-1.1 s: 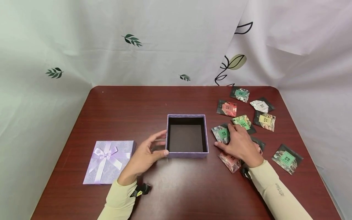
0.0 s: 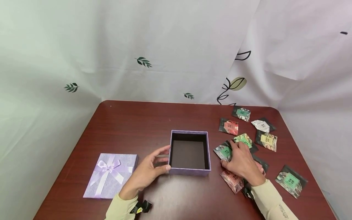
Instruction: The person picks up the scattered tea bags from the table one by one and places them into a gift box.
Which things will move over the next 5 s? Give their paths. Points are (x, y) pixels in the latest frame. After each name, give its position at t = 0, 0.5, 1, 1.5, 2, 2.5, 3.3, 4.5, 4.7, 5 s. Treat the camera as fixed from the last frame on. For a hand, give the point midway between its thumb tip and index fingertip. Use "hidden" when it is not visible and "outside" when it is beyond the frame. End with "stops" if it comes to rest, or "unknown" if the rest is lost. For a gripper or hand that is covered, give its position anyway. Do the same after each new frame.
green and grey tea bag: (224, 152) (226, 148) (218, 143) (191, 149) (181, 152) (179, 154) (178, 156) (181, 156) stops
right hand: (226, 152) (228, 148) (218, 144) (190, 149) (179, 155) (176, 157) (177, 158) (219, 146) (229, 151) (233, 162)

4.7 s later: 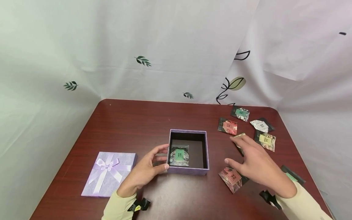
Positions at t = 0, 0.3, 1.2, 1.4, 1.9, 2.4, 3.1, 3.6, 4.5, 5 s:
red tea bag: (232, 178) (232, 178) (230, 176) (230, 175) (230, 175) (229, 174) (224, 159) (211, 147) (178, 151) (176, 156)
right hand: (227, 151) (231, 161) (228, 177) (228, 176) (229, 177) (226, 173) (222, 157) (209, 146) (175, 151) (174, 156)

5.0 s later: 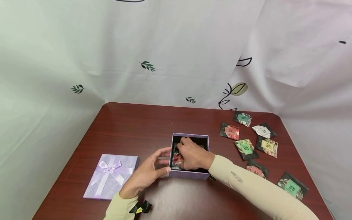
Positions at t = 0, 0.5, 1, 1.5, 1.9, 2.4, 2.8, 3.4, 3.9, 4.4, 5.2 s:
yellow-green tea bag: (246, 148) (246, 148) (246, 148) (246, 148) (246, 148) (244, 145) (244, 145) (244, 145) (240, 138) (220, 133) (183, 146)
right hand: (176, 159) (176, 161) (177, 153) (216, 133) (236, 137) (242, 147) (243, 151) (244, 150) (238, 140) (217, 134) (180, 147)

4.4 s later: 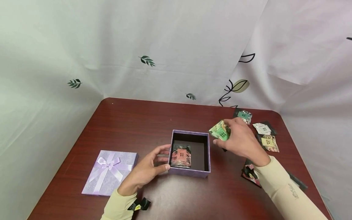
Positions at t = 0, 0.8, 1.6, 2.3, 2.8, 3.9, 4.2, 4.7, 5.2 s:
yellow-green tea bag: (221, 132) (183, 144) (177, 154) (178, 155) stops
pink-red tea bag: (251, 172) (251, 172) (251, 172) (251, 172) hidden (251, 171) (251, 170) (249, 163) (241, 154)
right hand: (218, 133) (180, 145) (174, 159) (174, 154) (205, 145) (249, 173) (249, 172) (247, 165) (238, 153)

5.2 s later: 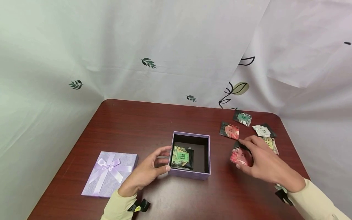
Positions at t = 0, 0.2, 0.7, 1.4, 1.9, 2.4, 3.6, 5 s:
pink-red tea bag: (241, 155) (233, 152) (208, 146) (183, 152) (178, 155) (177, 158) (182, 157) (182, 157)
right hand: (238, 154) (229, 149) (203, 144) (179, 151) (174, 154) (173, 158) (235, 158) (278, 181)

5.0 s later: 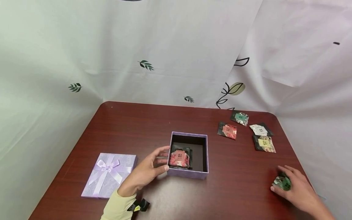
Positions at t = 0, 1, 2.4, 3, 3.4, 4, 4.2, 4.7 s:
green and black tea bag: (283, 183) (286, 183) (274, 173) (257, 156) (236, 147) (198, 144) (191, 147) (178, 153)
right hand: (275, 178) (282, 182) (270, 173) (252, 156) (231, 146) (193, 145) (187, 147) (174, 154)

